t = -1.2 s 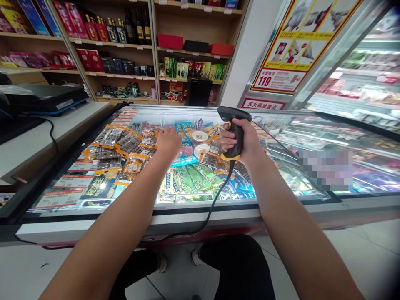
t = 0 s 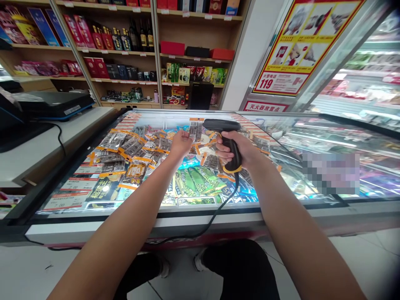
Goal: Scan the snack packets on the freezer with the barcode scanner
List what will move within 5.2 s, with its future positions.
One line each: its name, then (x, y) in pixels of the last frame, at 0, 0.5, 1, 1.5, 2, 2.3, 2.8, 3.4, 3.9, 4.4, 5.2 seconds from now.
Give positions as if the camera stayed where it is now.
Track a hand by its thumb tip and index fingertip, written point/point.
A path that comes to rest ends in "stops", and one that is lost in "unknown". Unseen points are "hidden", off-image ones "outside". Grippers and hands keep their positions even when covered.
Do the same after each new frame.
black and yellow barcode scanner: (229, 145) (234, 139) (240, 137) (244, 135) (231, 147) (231, 148) (234, 142) stops
orange-edged snack packet: hidden (213, 160) (205, 152) (197, 144) (188, 135) (191, 137) (182, 147) hidden hidden hidden hidden
orange-edged snack packet: hidden hidden hidden hidden hidden hidden (215, 161) (215, 161) (214, 160) (202, 153) (182, 140)
left hand: (192, 138)/(188, 138) (171, 138)/(169, 137) (232, 171)/(227, 157) unknown
right hand: (221, 135)/(223, 142) (227, 126)/(228, 133) (234, 120)/(233, 130) (244, 120)/(238, 131) (224, 136)/(223, 144) (222, 137)/(223, 146) (226, 128)/(224, 136) (224, 129)/(223, 137) (223, 130)/(223, 136) stops

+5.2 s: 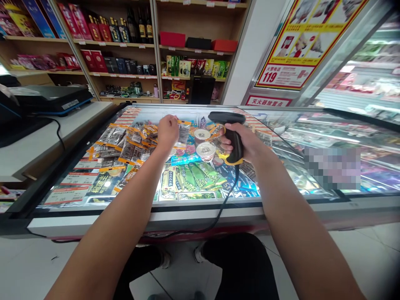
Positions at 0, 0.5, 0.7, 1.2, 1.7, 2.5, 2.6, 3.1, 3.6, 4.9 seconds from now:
black and yellow barcode scanner: (233, 138) (225, 144) (224, 142) (230, 142) (229, 147) (221, 148) (221, 145) (226, 150) (228, 144) (243, 128)
orange-edged snack packet: (182, 134) (167, 153) (167, 153) (167, 153) (167, 153) hidden hidden hidden hidden hidden
orange-edged snack packet: hidden (213, 148) (211, 146) (201, 139) (197, 134) hidden hidden hidden hidden hidden
orange-edged snack packet: hidden hidden hidden hidden hidden (209, 149) (206, 141) (180, 121) hidden hidden
left hand: (176, 118)/(180, 124) (204, 144)/(198, 142) (213, 147)/(202, 146) (198, 133)/(195, 130) (195, 130)/(193, 127) (205, 147)/(202, 141) (203, 144)/(201, 136) (180, 124)/(175, 117) (178, 135)/(179, 125) (216, 161)/(214, 154)
right hand: (224, 126)/(226, 132) (215, 134)/(220, 140) (215, 129)/(215, 136) (221, 130)/(221, 137) (216, 137)/(218, 144) (208, 140)/(213, 142) (210, 137)/(214, 138) (213, 138)/(217, 146) (219, 132)/(223, 140) (243, 111)/(237, 122)

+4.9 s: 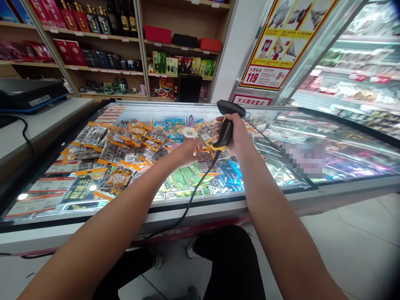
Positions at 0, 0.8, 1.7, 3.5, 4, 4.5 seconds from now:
black and yellow barcode scanner: (227, 125) (217, 143) (210, 140) (209, 136) (205, 138) hidden
orange-edged snack packet: (205, 145) (181, 133) (176, 145) hidden hidden hidden
orange-edged snack packet: hidden hidden (202, 147) hidden (154, 141) (154, 141)
orange-edged snack packet: hidden hidden hidden hidden (194, 145) (190, 134)
left hand: (202, 157)/(201, 151) (177, 132)/(181, 120) (205, 157)/(203, 147) (186, 145)/(192, 140) (188, 143)/(182, 142) (186, 137)/(184, 129)
right hand: (226, 108)/(222, 119) (205, 135)/(208, 141) (202, 131)/(204, 136) (202, 130)/(206, 135) (199, 128)/(196, 135) unknown

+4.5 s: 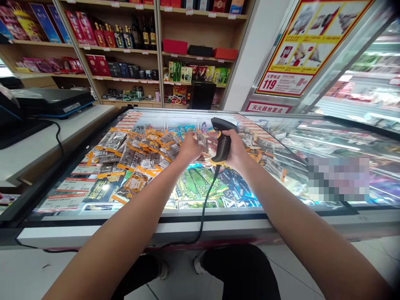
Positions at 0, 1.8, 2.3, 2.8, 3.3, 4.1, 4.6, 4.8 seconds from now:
black and yellow barcode scanner: hidden (238, 147) (244, 152) (243, 150) (236, 151) (243, 153) (228, 146) (228, 150)
orange-edged snack packet: hidden (224, 159) (228, 162) (228, 162) (199, 148) (199, 148) hidden hidden
left hand: (201, 145)/(199, 137) (214, 160)/(212, 154) (219, 171)/(218, 158) (219, 170)/(214, 155) (233, 186)/(233, 167) (233, 181)/(221, 157) (206, 154)/(203, 145) (198, 152)/(194, 146)

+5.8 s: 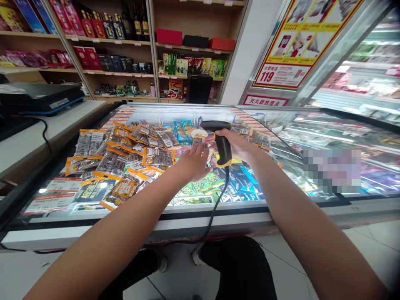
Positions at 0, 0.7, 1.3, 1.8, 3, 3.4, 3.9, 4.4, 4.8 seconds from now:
black and yellow barcode scanner: (222, 143) (230, 148) (233, 151) (230, 149) hidden (230, 148) (230, 147) (236, 140) (228, 142)
orange-edged snack packet: (200, 145) (199, 145) (196, 143) (195, 140) (175, 137) (175, 137) (175, 137) hidden hidden
orange-edged snack packet: hidden hidden hidden hidden (203, 141) (203, 144) (203, 143) (188, 141) hidden
left hand: (213, 167)/(208, 149) (226, 178)/(206, 155) (228, 176)/(204, 151) (226, 172)/(202, 149) (220, 168)/(212, 151) (221, 172)/(212, 154) (221, 171)/(211, 154) (212, 163)/(194, 147) (226, 177)/(223, 157)
right hand: (213, 134)/(211, 139) (217, 139)/(221, 147) stops

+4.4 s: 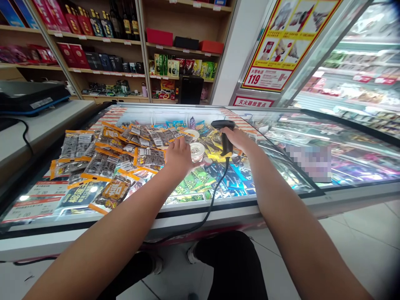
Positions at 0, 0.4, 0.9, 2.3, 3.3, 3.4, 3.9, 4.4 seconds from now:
black and yellow barcode scanner: (226, 138) (217, 141) (222, 143) (219, 139) (220, 142) (221, 136) (227, 141) (216, 144)
orange-edged snack packet: hidden hidden hidden (205, 146) (180, 129) (179, 129) hidden hidden
left hand: (203, 161)/(186, 146) (217, 174)/(213, 155) (214, 167)/(204, 148) (205, 149)/(200, 140) (180, 135)/(177, 125) (177, 136)/(176, 122) (186, 146)/(190, 138) (200, 155)/(200, 152)
right hand: (221, 130)/(224, 138) (210, 132)/(209, 135) (211, 135)/(213, 140) (212, 129)/(207, 135) (211, 135)/(211, 139) (215, 129)/(214, 133) (220, 131)/(225, 140) (207, 136)/(205, 143)

